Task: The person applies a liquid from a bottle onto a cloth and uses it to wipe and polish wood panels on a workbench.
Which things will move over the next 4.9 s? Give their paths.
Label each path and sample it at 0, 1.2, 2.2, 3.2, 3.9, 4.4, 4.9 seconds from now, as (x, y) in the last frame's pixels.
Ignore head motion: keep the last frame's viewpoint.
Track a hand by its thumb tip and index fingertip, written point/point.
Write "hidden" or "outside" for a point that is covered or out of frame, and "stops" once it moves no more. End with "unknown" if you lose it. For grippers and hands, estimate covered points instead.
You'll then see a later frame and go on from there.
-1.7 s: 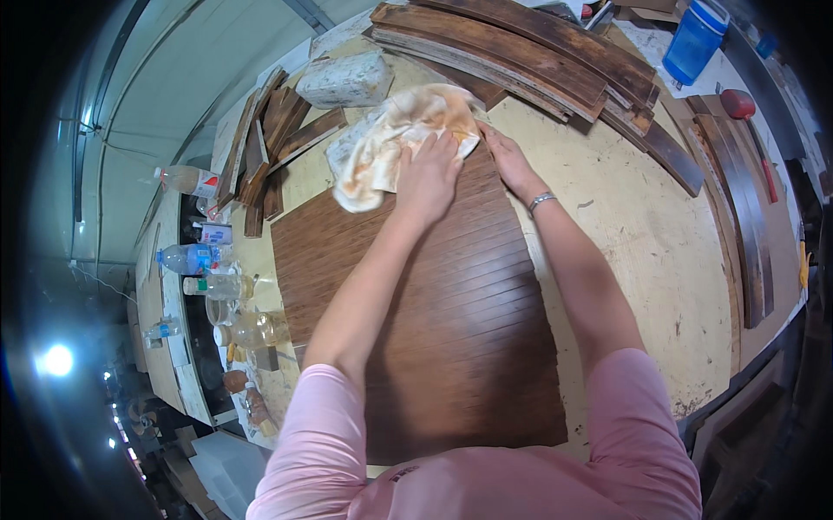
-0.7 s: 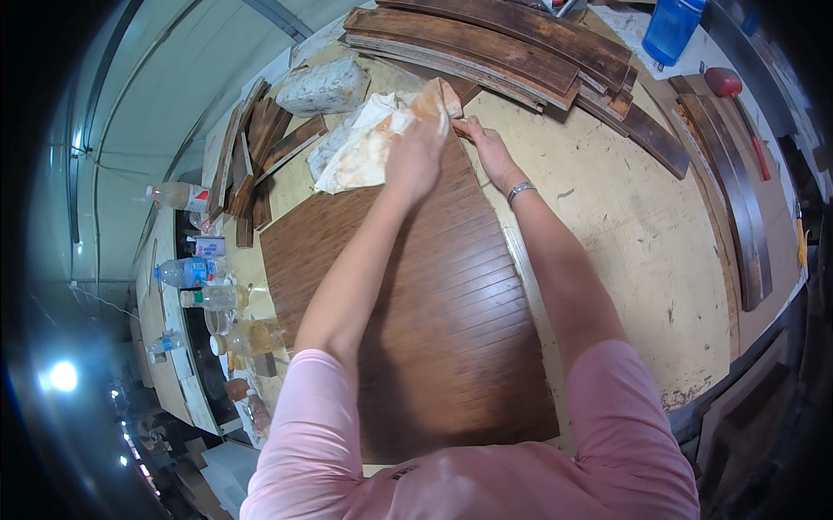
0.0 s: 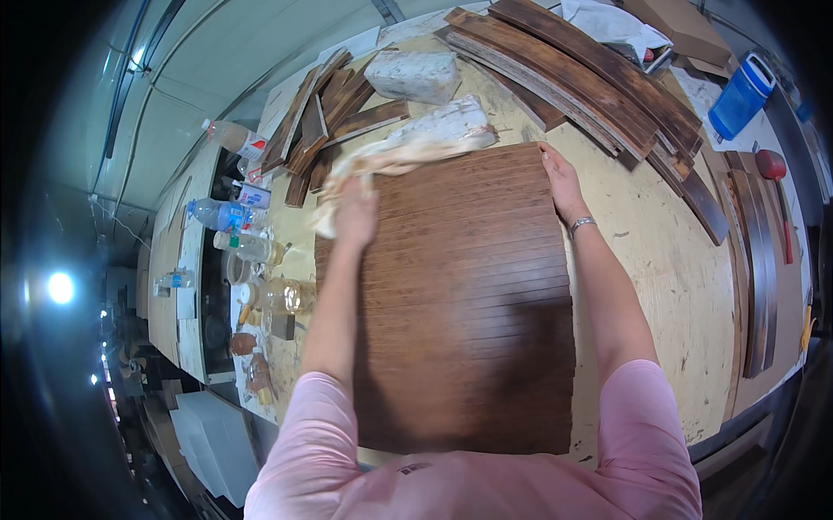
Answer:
stained white cloth: (371, 169) (389, 182) (379, 313) (291, 426) (301, 370) (308, 363) (306, 360)
white-capped clear bottle of amber liquid: (277, 295) (277, 295) (277, 295) (277, 295) (266, 304) (300, 269) (306, 259)
left hand: (374, 194)/(358, 177) (483, 179)/(465, 153) (335, 329)/(368, 301) (247, 434)/(246, 412) (279, 357)/(283, 342) (287, 352)/(294, 338) (285, 350)/(291, 338)
right hand: (541, 153)/(537, 144) (548, 152)/(544, 143) (429, 338)/(427, 313) (286, 383)/(288, 379) (278, 317)/(268, 309) (300, 319)/(303, 318) (294, 314)/(297, 309)

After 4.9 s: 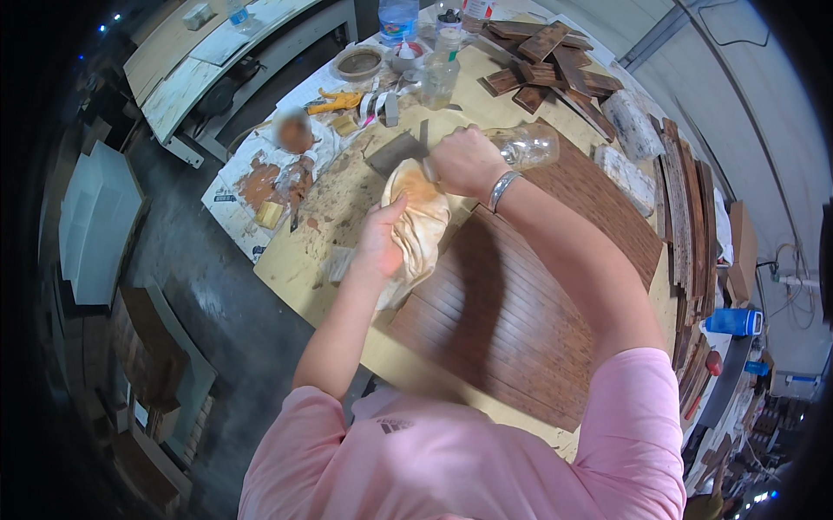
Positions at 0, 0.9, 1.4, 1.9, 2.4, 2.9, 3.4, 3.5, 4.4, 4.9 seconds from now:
stained white cloth: (416, 224) (456, 182) (471, 183) (468, 138) (529, 164) (554, 149) (541, 128) (565, 165) (533, 140) (519, 138)
white-capped clear bottle of amber liquid: (510, 148) (566, 135) (472, 88) (467, 95) stops
left hand: (403, 193)/(416, 188) (456, 149)/(462, 142) (475, 168)/(479, 156) (526, 153)/(527, 135) (555, 203)/(567, 190) (579, 180)/(586, 164) (584, 175)/(584, 152) (579, 208)/(587, 186) (520, 175)/(525, 159) (503, 179)/(513, 160)
right hand: (447, 171)/(453, 170) (571, 98)/(575, 104) (468, 94)/(488, 77) (613, 208)/(629, 204) stops

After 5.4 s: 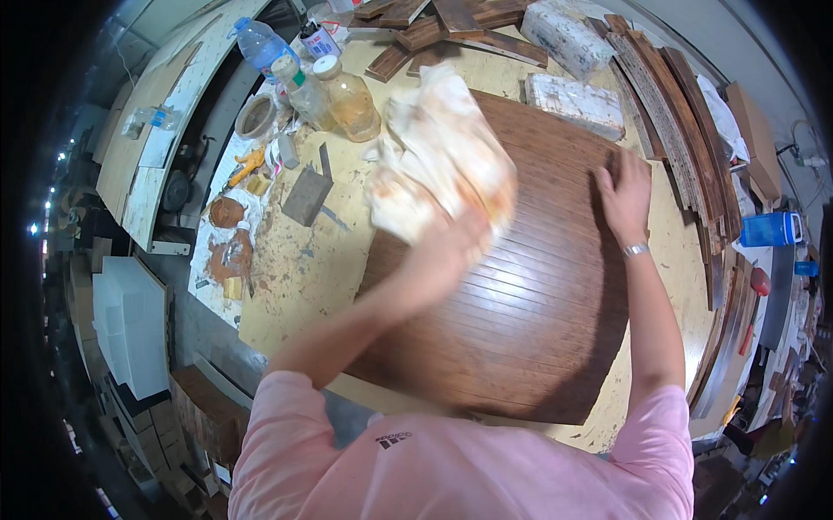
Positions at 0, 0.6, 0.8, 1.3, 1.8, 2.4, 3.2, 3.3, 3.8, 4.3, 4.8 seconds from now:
stained white cloth: (440, 159) (475, 149) (508, 189) (469, 181) (444, 160) (538, 296) (561, 322) (564, 335) (488, 292) (367, 299) (495, 342)
left hand: (462, 241)/(479, 217) (491, 210)/(503, 184) (541, 258)/(549, 243) (460, 246)/(481, 224) (468, 222)/(471, 198) (536, 370)/(559, 354) (561, 401)/(589, 382) (550, 413)/(578, 394) (431, 350)/(426, 324) (375, 332)/(351, 307) (554, 404)/(560, 381)
right hand: (605, 174)/(630, 154) (632, 225)/(650, 223) (634, 224)/(645, 228) (633, 219)/(642, 228) (628, 241)/(642, 234) (620, 254)/(631, 243) (538, 404)/(582, 364) (545, 401)/(579, 365) (545, 405)/(598, 365) (543, 406)/(592, 364) (543, 404)/(583, 365)

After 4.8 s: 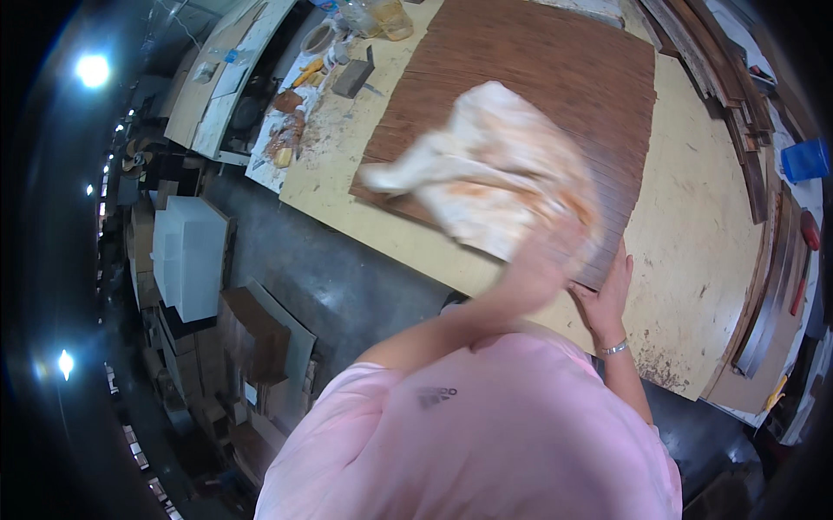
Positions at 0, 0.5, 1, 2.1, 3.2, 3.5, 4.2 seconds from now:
stained white cloth: (495, 175) (534, 149) (521, 129) (542, 54) (479, 61) (440, 75) (355, 84)
left hand: (566, 265)/(572, 235) (581, 237)/(593, 203) (529, 233)/(556, 210) (557, 143)/(591, 140) (435, 66)/(451, 56) (364, 43)/(377, 39) (277, 45)/(283, 46)
right hand: (562, 289)/(605, 239) (567, 289)/(616, 237) (608, 211)/(633, 203) (629, 103)/(649, 98) (526, 47)/(509, 44) (560, 67)/(549, 66) (484, 82)/(484, 67)

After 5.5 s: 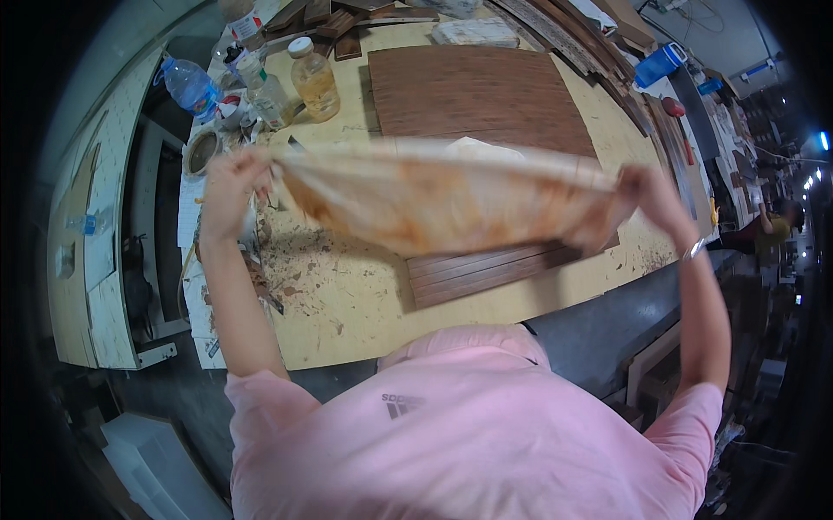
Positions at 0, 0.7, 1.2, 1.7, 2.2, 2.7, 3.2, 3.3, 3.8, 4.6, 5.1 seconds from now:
stained white cloth: (449, 198) (455, 202) (451, 202) (449, 196) (358, 206) (335, 201) (347, 197) (349, 198) (351, 197) (338, 197) (373, 196)
white-capped clear bottle of amber liquid: (314, 82) (314, 82) (314, 82) (314, 82) (314, 82) (309, 89) (364, 69) (371, 68) (383, 58) (304, 73) (312, 76)
left hand: (267, 159)/(275, 158) (312, 297)/(318, 284) (398, 240)/(406, 218) (432, 194)/(427, 146) (313, 186)/(313, 166) (301, 168)/(298, 158) (321, 156)/(307, 131) (323, 157)/(309, 131) (326, 164)/(310, 135) (312, 173)/(298, 144) (389, 106)/(391, 85)
right hand: (618, 194)/(621, 189) (585, 275)/(578, 266) (522, 143)/(524, 126) (494, 125)/(491, 123) (369, 82)/(361, 81) (297, 93)/(309, 80) (340, 120)/(339, 110) (345, 122)/(346, 109) (349, 110)/(353, 106) (287, 66)/(298, 59) (478, 65)/(491, 48)

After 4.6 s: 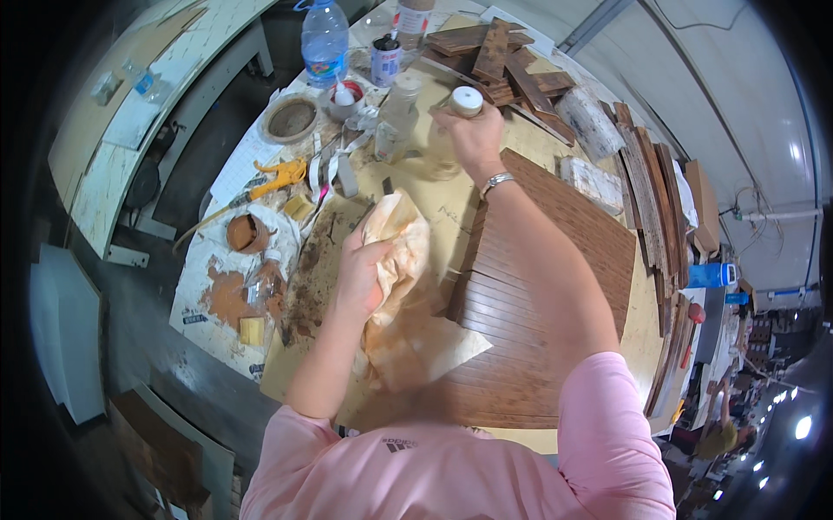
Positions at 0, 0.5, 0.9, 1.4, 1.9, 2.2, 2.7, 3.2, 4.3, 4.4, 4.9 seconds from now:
stained white cloth: (404, 286) (434, 303) (466, 224) (496, 211) (476, 161) (467, 144) (460, 162) (469, 196) (449, 216) (447, 214) (463, 277)
left hand: (393, 247)/(393, 202) (497, 226)/(508, 203) (527, 246)/(534, 230) (562, 235)/(557, 228) (551, 195)/(543, 193) (514, 166)/(521, 155) (497, 178)/(508, 163) (479, 256)/(493, 245) (508, 256)/(512, 239) (499, 253)/(508, 234) (476, 369)/(503, 352)
right hand: (432, 112)/(444, 111) (574, 211)/(592, 200) (576, 219)/(592, 204) (581, 221)/(593, 206) unknown

